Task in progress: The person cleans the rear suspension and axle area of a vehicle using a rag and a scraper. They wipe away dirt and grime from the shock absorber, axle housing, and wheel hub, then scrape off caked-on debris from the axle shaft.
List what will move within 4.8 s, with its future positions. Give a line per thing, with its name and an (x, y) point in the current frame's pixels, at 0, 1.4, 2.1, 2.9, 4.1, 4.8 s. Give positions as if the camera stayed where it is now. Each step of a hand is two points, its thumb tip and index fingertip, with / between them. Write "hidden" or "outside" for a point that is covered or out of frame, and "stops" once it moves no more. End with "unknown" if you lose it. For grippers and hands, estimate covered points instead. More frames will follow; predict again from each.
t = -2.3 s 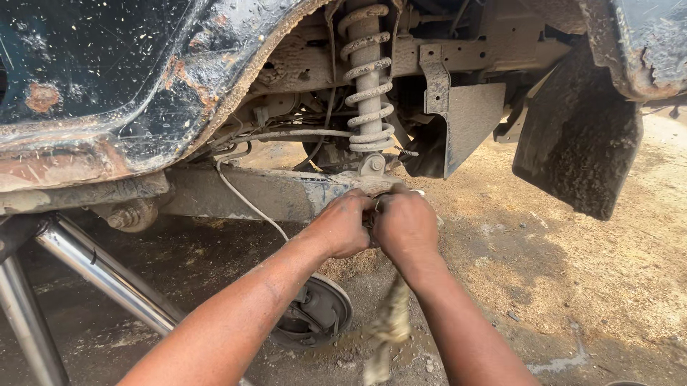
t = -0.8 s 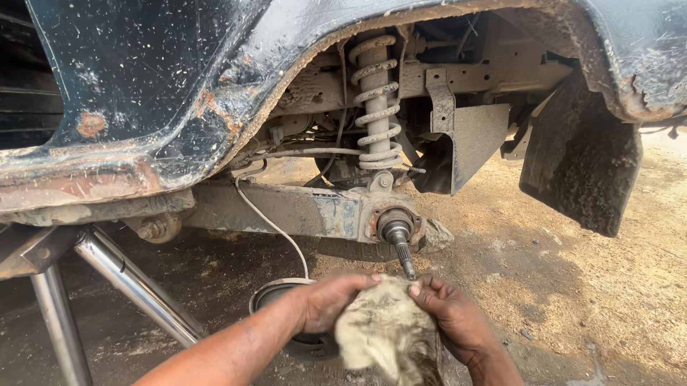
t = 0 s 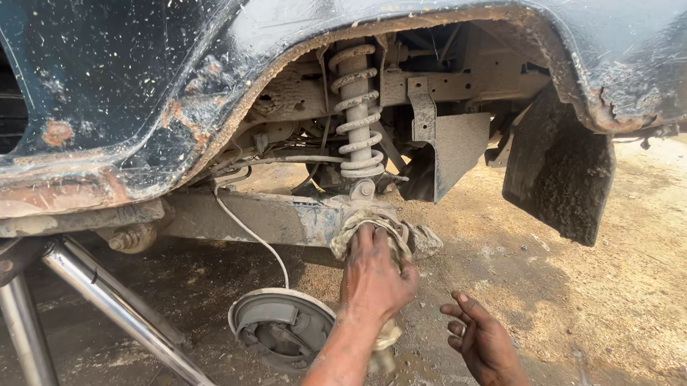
dirty beige rag: (374, 238) (392, 303) (406, 320) (388, 298) (331, 296) (318, 288)
flat metal scraper: hidden hidden hidden hidden (367, 263) (369, 239)
left hand: (401, 264)/(378, 237) (388, 294)/(395, 297) (401, 284)/(407, 285) (389, 248)/(391, 265) (311, 238)/(308, 254) (310, 257)/(323, 245)
right hand: (463, 296)/(452, 297) (406, 307)/(410, 314) (413, 300)/(417, 318) (413, 251)/(398, 221) (372, 266)/(370, 255) (365, 247)/(361, 233)

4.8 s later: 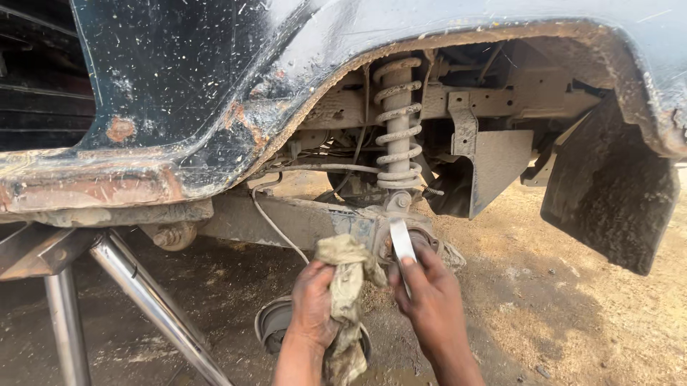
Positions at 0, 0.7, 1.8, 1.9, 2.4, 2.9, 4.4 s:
dirty beige rag: (347, 295) (369, 325) (407, 281) (404, 282) (411, 287) hidden (438, 348)
flat metal scraper: (404, 249) (426, 332) (456, 238) (458, 246) hidden hidden hidden
left hand: (341, 262)/(354, 252) (339, 252)/(370, 279) (418, 238)/(407, 225) (418, 241)/(407, 229) (415, 236)/(403, 230) (435, 271)/(433, 252) (436, 363)/(415, 350)
right hand: (400, 258)/(395, 242) (426, 342)/(422, 337) (448, 252)/(458, 243) (457, 254)/(459, 247) (446, 261)/(428, 244) (417, 287)/(423, 275) (415, 316)/(411, 298)

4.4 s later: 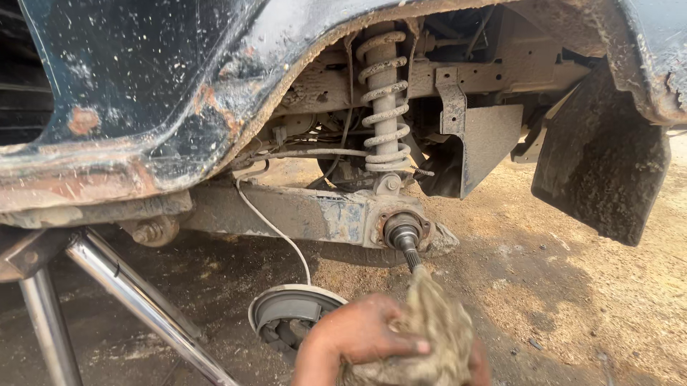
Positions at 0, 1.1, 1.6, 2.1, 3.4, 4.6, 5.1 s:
dirty beige rag: (427, 335) (385, 278) (395, 272) (414, 322) (383, 310) (384, 283) (384, 288)
flat metal scraper: hidden (412, 234) hidden hidden (483, 277) hidden hidden
left hand: (425, 349)/(405, 338) (391, 237)/(391, 222) (394, 245)/(391, 234) (406, 283)/(402, 285) (357, 262)/(355, 261) (395, 230)/(389, 218) (394, 235)/(389, 223)
right hand: (405, 304)/(401, 287) (421, 240)/(421, 235) (417, 231)/(418, 228) (372, 258)/(380, 250) (434, 303)/(454, 293) (432, 243)/(425, 234) (427, 243)/(407, 234)

